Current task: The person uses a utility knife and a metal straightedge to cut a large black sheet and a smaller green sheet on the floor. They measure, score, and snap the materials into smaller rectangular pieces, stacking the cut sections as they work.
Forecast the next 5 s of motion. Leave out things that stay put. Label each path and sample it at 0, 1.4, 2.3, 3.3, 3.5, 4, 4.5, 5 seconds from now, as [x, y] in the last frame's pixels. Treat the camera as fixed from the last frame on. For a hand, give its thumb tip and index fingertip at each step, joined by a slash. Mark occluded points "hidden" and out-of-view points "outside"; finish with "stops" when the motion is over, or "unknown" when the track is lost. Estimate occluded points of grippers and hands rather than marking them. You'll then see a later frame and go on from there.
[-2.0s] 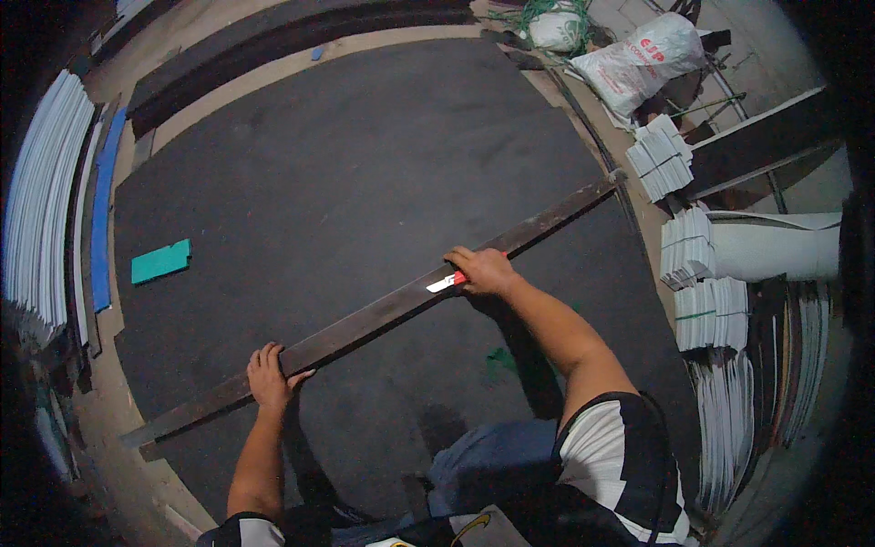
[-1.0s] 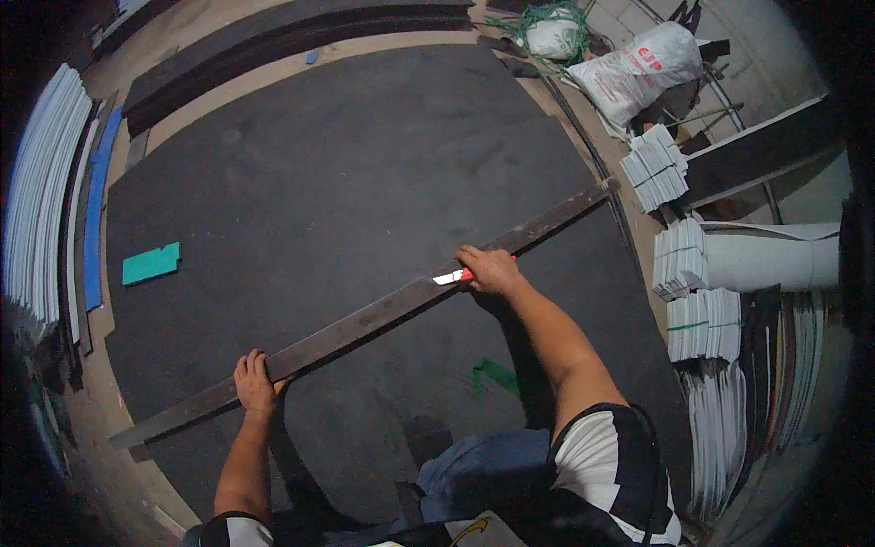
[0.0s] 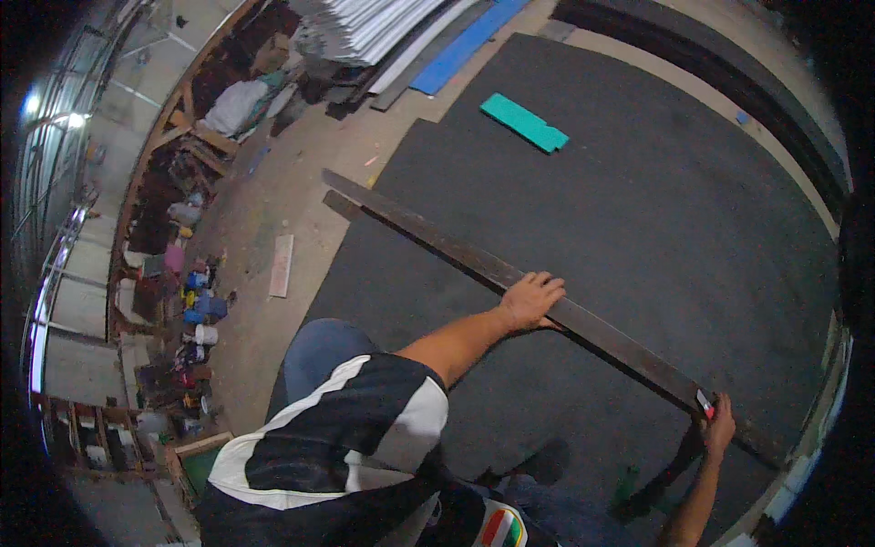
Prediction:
long metal straightedge: [602, 335] [592, 340] [614, 357] [619, 356] [619, 352] [604, 341] [604, 377] [602, 379]
red utility knife: [708, 408] [713, 412] [705, 406] [707, 403] [710, 400] [657, 335] [645, 347] [646, 355]
left hand: [552, 326]/[564, 290] [556, 332]/[565, 294] [536, 326]/[547, 291] [529, 316]/[537, 284] [530, 315]/[537, 283] [541, 322]/[543, 285] [565, 314]/[561, 273] [562, 324]/[557, 285]
right hand: [707, 422]/[723, 393] [712, 426]/[726, 396] [701, 417]/[719, 389] [698, 415]/[718, 385] [697, 406]/[721, 383] [648, 338]/[669, 332] [633, 348]/[655, 346] [633, 351]/[654, 354]

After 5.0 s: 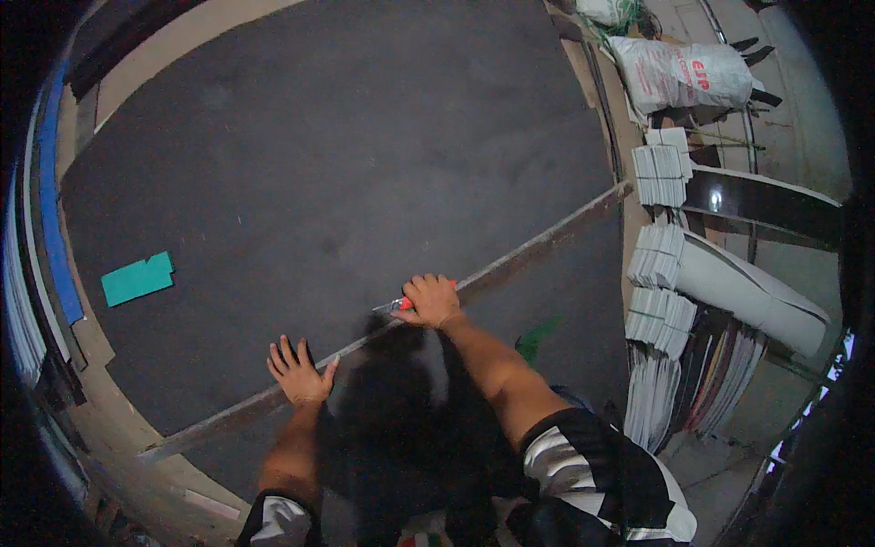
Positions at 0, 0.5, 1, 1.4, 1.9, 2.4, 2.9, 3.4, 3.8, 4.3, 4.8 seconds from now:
long metal straightedge: [399, 319] [401, 328] [353, 350] [329, 361] [321, 351] [301, 352] [287, 363] [197, 392] [183, 411] [218, 392] [260, 379]
red utility knife: [406, 302] [409, 307] [363, 312] [377, 291] [389, 272] [225, 338] [180, 418] [179, 420] [177, 424] [189, 417] [223, 401]
left hand: [333, 359]/[298, 340] [335, 360]/[301, 342] [349, 355]/[316, 334] [199, 403]/[199, 419] [163, 432]/[185, 428] [170, 432]/[187, 423] [172, 432]/[187, 420] [172, 430]/[189, 420] stops
right hand: [395, 314]/[412, 292] [400, 316]/[414, 295] [368, 314]/[377, 306] [382, 297]/[386, 284] [391, 282]/[397, 271] [231, 350]/[227, 333] [187, 421]/[182, 410] [185, 422]/[186, 412] [181, 427]/[182, 415] [196, 420]/[195, 408] [237, 407]/[232, 394]

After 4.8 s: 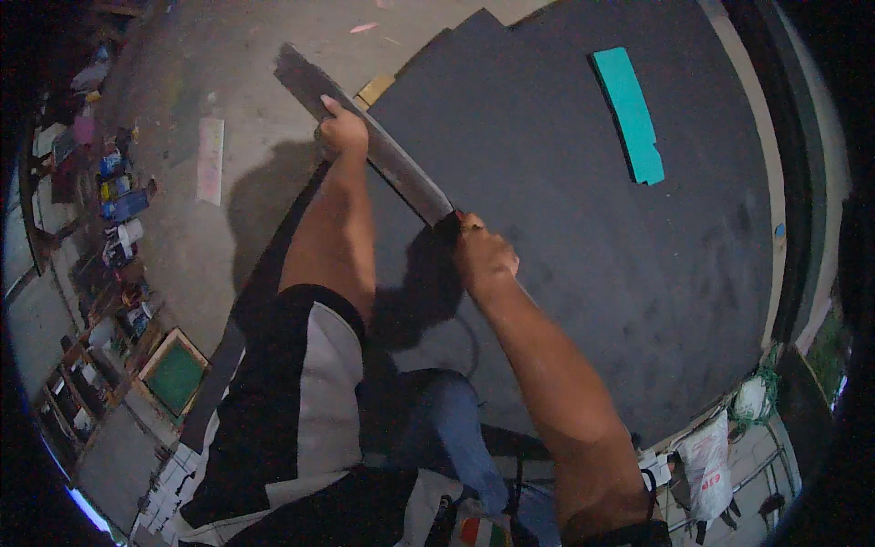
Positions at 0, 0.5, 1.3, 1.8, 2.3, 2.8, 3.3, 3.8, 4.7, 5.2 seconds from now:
long metal straightedge: [440, 215] [498, 289] [486, 277] [481, 280] [497, 300] [505, 311] [510, 317] [526, 329] [546, 354] [550, 363]
red utility knife: [459, 215] [521, 294] [518, 289] [530, 304] [555, 342] [549, 337] [549, 340] [584, 380] [585, 381] [594, 400]
left hand: [322, 97]/[339, 121] [320, 96]/[329, 123] [455, 213]/[420, 201] [450, 217]/[427, 192] [446, 215]/[418, 201] [494, 265]/[468, 254] [498, 268]/[468, 255] [498, 265]/[467, 251] [548, 322]/[515, 317] [543, 321]/[510, 314]
right hand: [467, 244]/[477, 230] [528, 321]/[535, 308] [525, 312]/[532, 300] [537, 330]/[542, 319] [562, 361]/[568, 352] [553, 353]/[556, 347] [556, 356]/[556, 346] [587, 394]/[590, 387] [584, 389]/[581, 380] [597, 411]/[600, 403]

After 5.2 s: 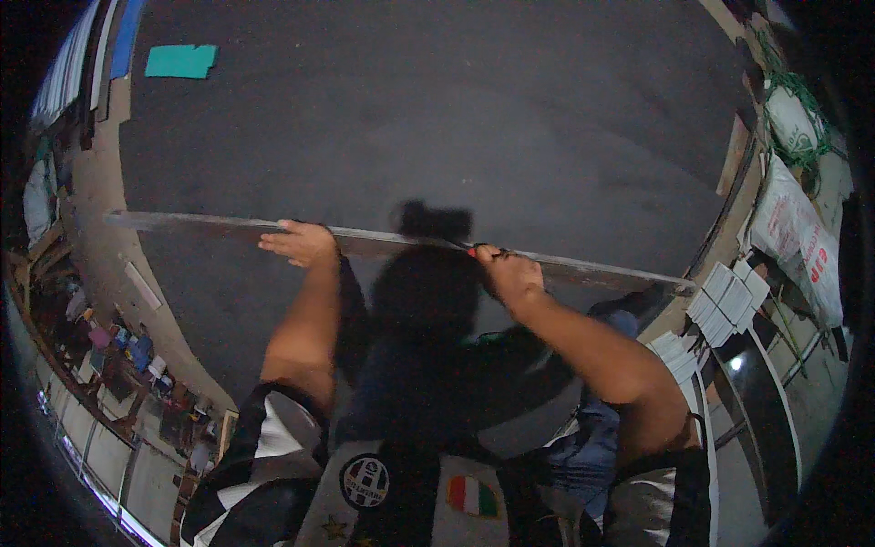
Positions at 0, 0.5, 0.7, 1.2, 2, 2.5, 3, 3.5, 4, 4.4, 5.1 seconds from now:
long metal straightedge: [396, 246] [420, 258] [409, 258] [398, 266] [387, 269] [401, 259] [359, 242] [356, 257] [327, 239] [298, 268] [298, 268]
red utility knife: [473, 252] [557, 268] [579, 274] [622, 282] [698, 295] [630, 252] [489, 229] [469, 247] [485, 219] [428, 223] [237, 193]
left hand: [279, 223]/[261, 240] [266, 227]/[249, 240] [261, 230]/[245, 241] [256, 230]/[231, 235] [223, 229]/[213, 231] [298, 211]/[281, 187] [340, 209]/[321, 181] [337, 220]/[320, 194] [341, 210]/[314, 181] [301, 209]/[272, 192] [180, 195]/[175, 190]
right hand: [493, 264]/[494, 250] [577, 283]/[578, 267] [597, 286]/[598, 273] [638, 290]/[638, 281] [700, 306]/[701, 300] [632, 262]/[636, 255] [498, 239]/[502, 226] [481, 253]/[479, 234] [489, 234]/[493, 222] [433, 234]/[440, 223] [247, 199]/[250, 188]

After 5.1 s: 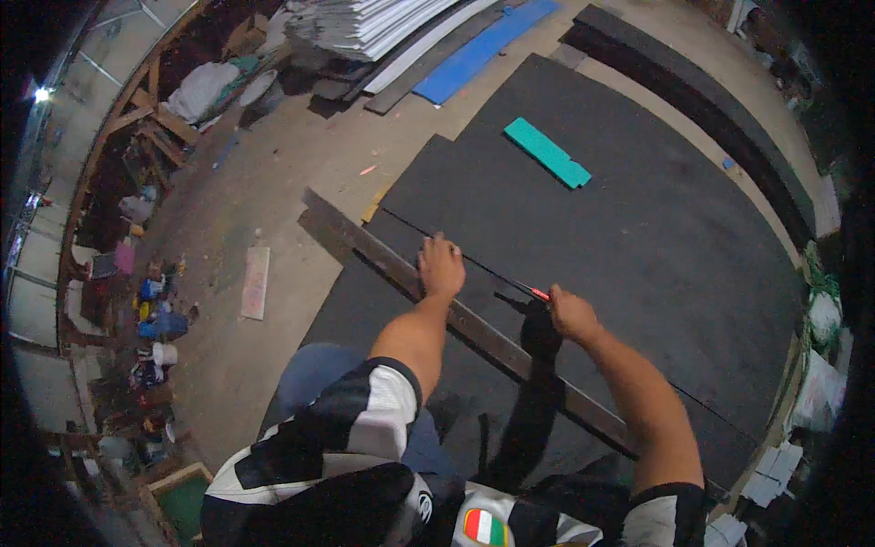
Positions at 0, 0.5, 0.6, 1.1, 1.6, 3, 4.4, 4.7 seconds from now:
long metal straightedge: [499, 349] [482, 339] [470, 329] [494, 385] stops
red utility knife: [540, 294] [527, 278] [510, 267] [577, 267] [628, 341] [634, 358] [657, 362] [653, 360]
left hand: [455, 249]/[443, 240] [396, 204]/[370, 202] [392, 199]/[373, 203] [522, 309]/[490, 279] [543, 327]/[522, 299] [545, 340]/[531, 310] [617, 367]/[602, 344] [617, 367]/[604, 344]
right hand: [552, 304]/[556, 298] [527, 290]/[536, 284] [513, 281]/[521, 272] [582, 282]/[586, 273] [631, 359]/[634, 344] [646, 373]/[631, 355] [671, 377]/[661, 361] [665, 375]/[655, 357]

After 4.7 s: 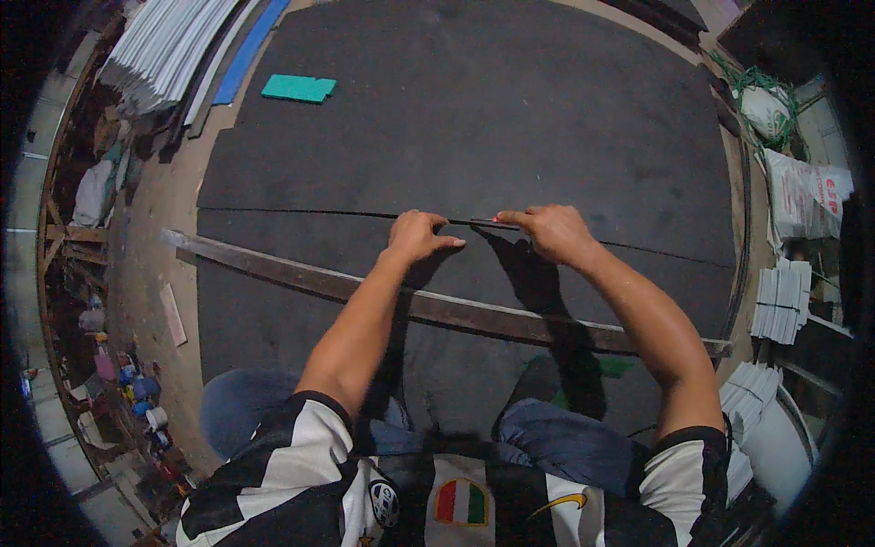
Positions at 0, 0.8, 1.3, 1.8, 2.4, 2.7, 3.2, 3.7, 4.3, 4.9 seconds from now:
red utility knife: [499, 220] [561, 234] [661, 248] [632, 260] [630, 257] [668, 264] [723, 281] [670, 252] [657, 230] [668, 261]
left hand: [462, 245]/[442, 227] [461, 244]/[439, 226] [494, 250]/[460, 238] [565, 266]/[545, 251] [567, 264]/[549, 254] [566, 263]/[547, 254] [570, 270]/[556, 248] [584, 268]/[563, 242] [620, 273]/[594, 252] [624, 275]/[607, 248]
right hand: [528, 232]/[500, 216] [592, 242]/[565, 232] [680, 264]/[668, 246] [651, 272]/[643, 253] [650, 270]/[640, 251] [681, 274]/[674, 259] [732, 291]/[730, 276] [688, 264]/[686, 254] [668, 238]/[663, 228] [681, 274]/[675, 257]

